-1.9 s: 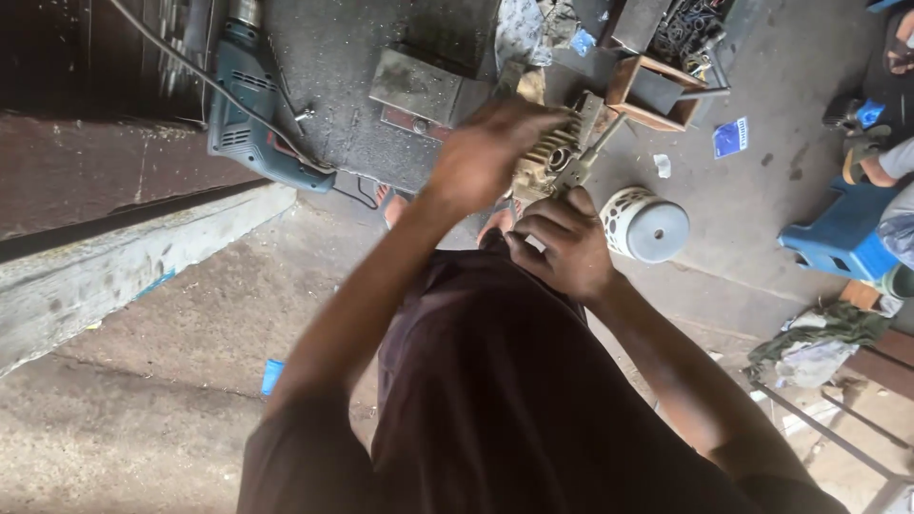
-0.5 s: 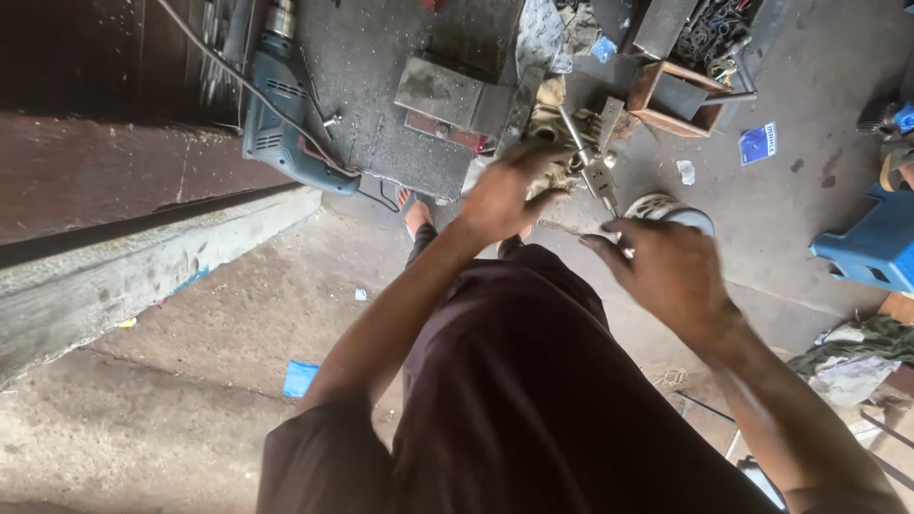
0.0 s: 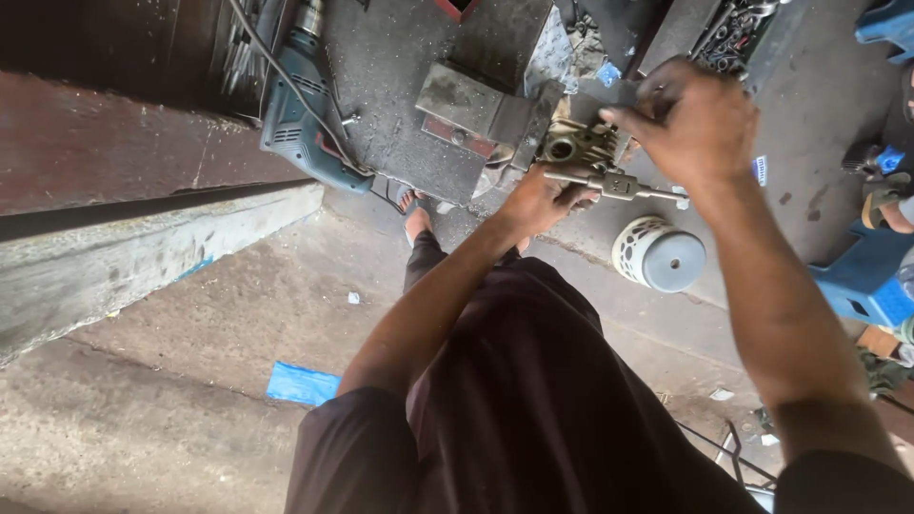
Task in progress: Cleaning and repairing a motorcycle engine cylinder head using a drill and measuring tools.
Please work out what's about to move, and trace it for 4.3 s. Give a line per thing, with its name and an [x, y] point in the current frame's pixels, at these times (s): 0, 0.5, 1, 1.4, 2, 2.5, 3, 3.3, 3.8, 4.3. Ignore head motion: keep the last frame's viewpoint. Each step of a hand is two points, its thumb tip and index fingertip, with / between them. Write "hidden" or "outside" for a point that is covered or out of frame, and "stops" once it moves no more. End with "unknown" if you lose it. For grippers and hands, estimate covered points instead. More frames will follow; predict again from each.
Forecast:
metal tap wrench: [617, 186] [607, 194] [611, 197] [616, 193] [624, 187] [622, 189] [621, 188] [611, 192] [601, 202] [613, 198]
left hand: [590, 193]/[593, 179] [593, 203]/[600, 191] [600, 203]/[600, 188] [597, 200]/[604, 185] [596, 199]/[607, 184] [597, 203]/[606, 186] [605, 203]/[613, 190] stops
right hand: [614, 127]/[656, 108] [611, 165]/[655, 169] [528, 270]/[543, 233] [602, 157]/[607, 153] [634, 188]/[671, 208] [649, 220]/[659, 197] [646, 199]/[673, 199] [595, 262]/[604, 239] [591, 260]/[589, 214] [605, 262]/[627, 249]

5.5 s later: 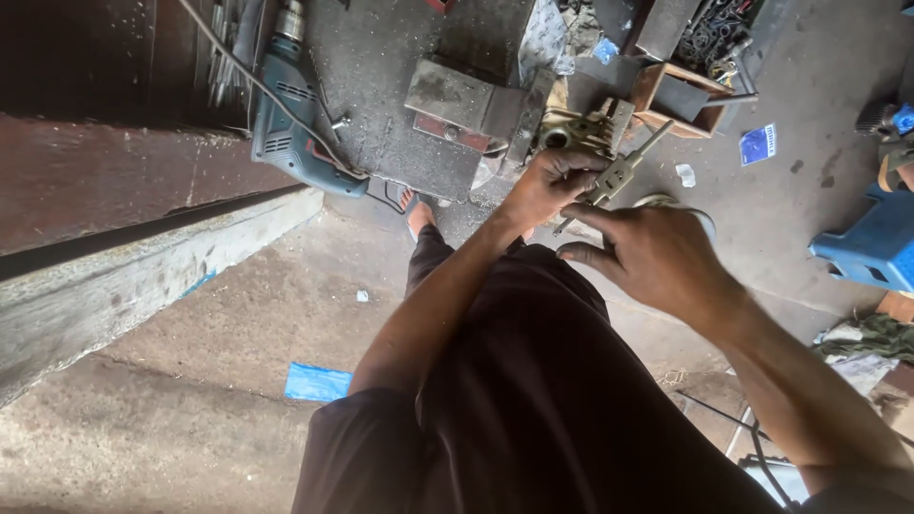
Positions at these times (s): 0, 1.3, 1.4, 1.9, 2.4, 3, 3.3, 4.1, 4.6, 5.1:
metal tap wrench: [615, 177] [613, 179] [596, 158] [514, 65] [322, 22] [370, 16] stops
blue corded electric drill: [283, 117] [283, 117] [283, 117] [283, 117] [283, 117] [283, 117] [283, 117] [287, 127] [339, 142] [517, 182]
left hand: [597, 179]/[609, 169] [595, 192]/[604, 186] [592, 192]/[598, 185] [510, 101]/[511, 99] [328, 38]/[333, 42] [301, 103]/[223, 86] [315, 116]/[251, 89] [319, 152]/[237, 125] [336, 143]/[319, 119] [601, 233]/[607, 123]
right hand: [566, 263]/[576, 227] [637, 189]/[653, 180] [592, 173]/[602, 151] [647, 239]/[652, 235] [594, 250]/[592, 255] [586, 244]/[584, 245] [594, 242]/[591, 242] [593, 247]/[592, 243] [515, 227]/[497, 189] [621, 150]/[562, 151]

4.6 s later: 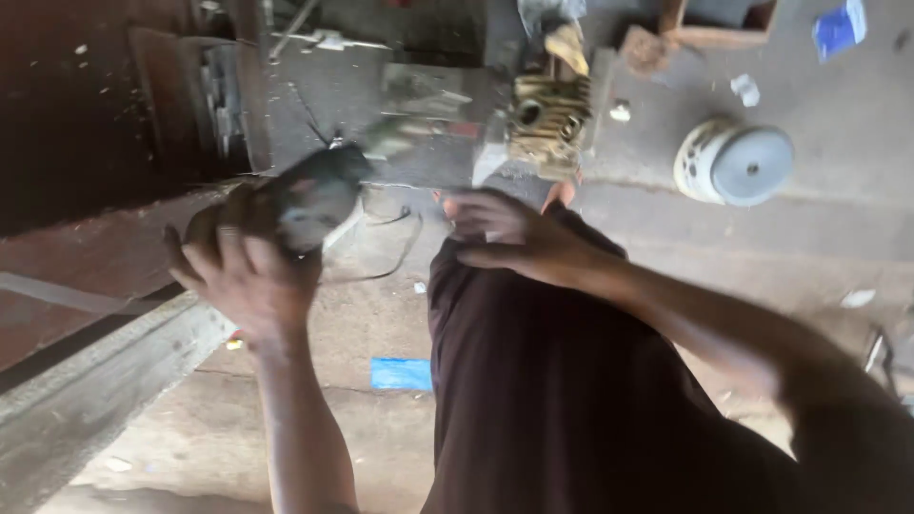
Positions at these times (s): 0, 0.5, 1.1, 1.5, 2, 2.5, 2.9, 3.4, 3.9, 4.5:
blue corded electric drill: [314, 197] [463, 210] [486, 198] [484, 187] [464, 179] [459, 175] [365, 254] [325, 307] [302, 194] [307, 145]
left hand: [299, 207]/[265, 200] [511, 275]/[496, 157] [620, 225]/[601, 141] [618, 217]/[608, 136] [599, 216]/[586, 134] [600, 213]/[582, 131] [504, 265]/[471, 185] [326, 352]/[292, 330] [269, 230]/[279, 217] [297, 177]/[308, 178]
right hand: [476, 253]/[466, 209] [564, 152]/[501, 169] [587, 144]/[534, 156] [607, 141]/[552, 142] [601, 144]/[528, 150] [599, 146]/[537, 164] [542, 128]/[463, 143] [309, 209]/[305, 216] [295, 205]/[314, 191] [654, 213]/[648, 219]

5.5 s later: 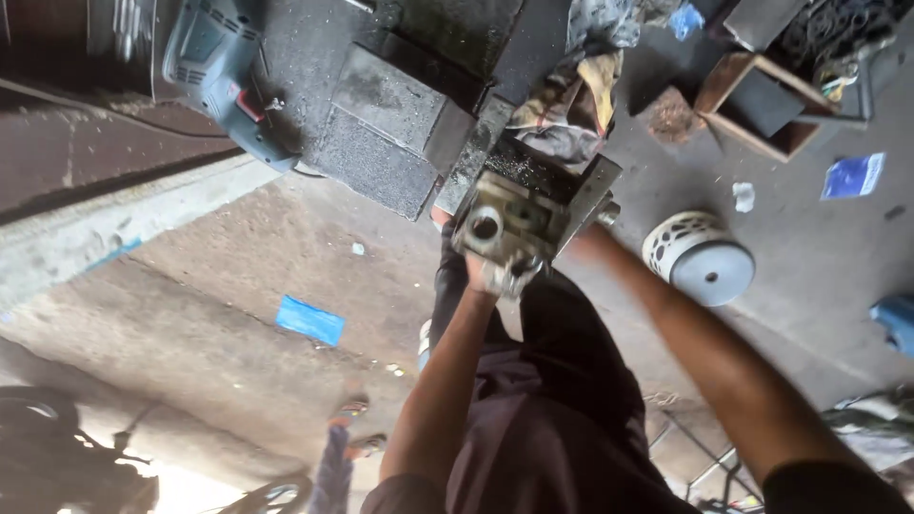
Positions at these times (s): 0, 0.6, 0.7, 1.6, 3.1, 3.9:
finned engine cylinder head: [507, 228] [395, 238] [388, 195] [466, 174] [416, 307] [433, 345]
metal vise handle: [607, 214] hidden hidden hidden [612, 173] [560, 294]
left hand: [473, 220]/[501, 209] [402, 281]/[428, 375] [375, 275]/[407, 369] [354, 307]/[378, 413] [485, 271]/[480, 255] [443, 359]/[447, 345]
right hand: [559, 225]/[552, 222] [558, 187]/[576, 144] [541, 196]/[557, 151] [661, 270]/[669, 232] [571, 222]/[577, 203] [537, 240]/[540, 211]

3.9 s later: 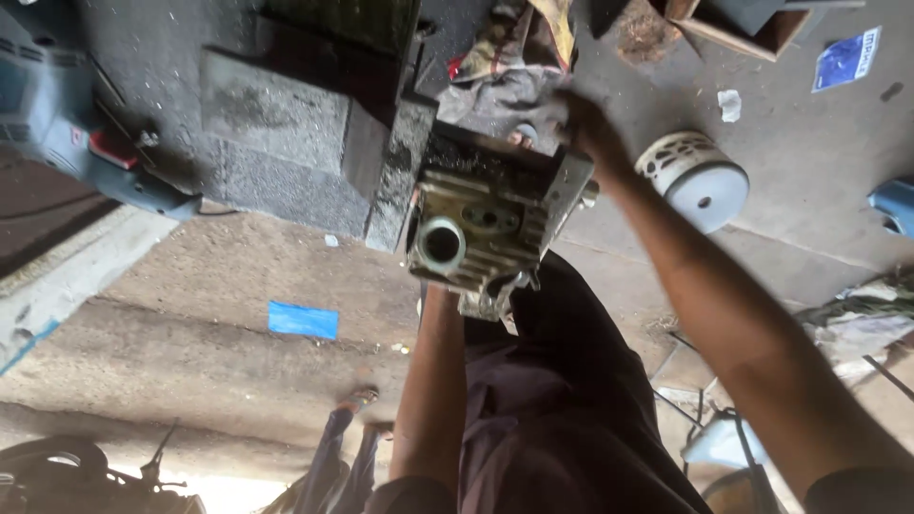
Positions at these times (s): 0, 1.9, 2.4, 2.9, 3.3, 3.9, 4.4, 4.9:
finned engine cylinder head: [474, 243] [521, 316] stops
round jar of threaded inserts: hidden hidden hidden hidden outside outside [589, 506] [622, 494]
orange jar lid: hidden hidden hidden hidden outside [620, 429] [645, 417] [689, 404]
metal vise handle: [587, 188] hidden [582, 139] stops
right hand: [549, 129]/[547, 92] [790, 149]/[819, 117] unknown

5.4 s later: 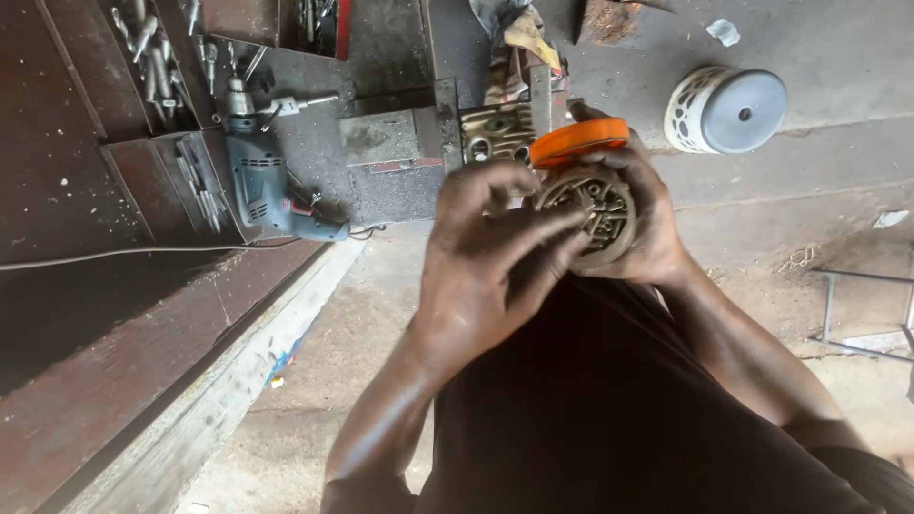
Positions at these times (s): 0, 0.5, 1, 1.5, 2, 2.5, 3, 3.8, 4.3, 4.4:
round jar of threaded inserts: [588, 217] [576, 217] [580, 215] [571, 229] [571, 221] [576, 217] [647, 198] [641, 196] stops
orange jar lid: [580, 141] [570, 145] [574, 140] [569, 147] [564, 142] [570, 138] [648, 125] stops
small threaded metal insert: [489, 246] [501, 249] [513, 251] [524, 260] [534, 268] [545, 277] [475, 154] hidden hidden hidden
left hand: [586, 262]/[575, 226] [583, 237]/[557, 233] [489, 250]/[499, 224] [558, 216]/[561, 201] [541, 248]/[534, 224] [524, 283]/[514, 261] [473, 160]/[481, 149] [497, 183]/[496, 176] stops
right hand: [556, 258]/[585, 151] [547, 265]/[570, 163] [551, 260]/[581, 157] [542, 269]/[571, 166] [544, 263]/[571, 164] [549, 269]/[579, 159] [611, 251]/[651, 151] [611, 246]/[647, 150] stops

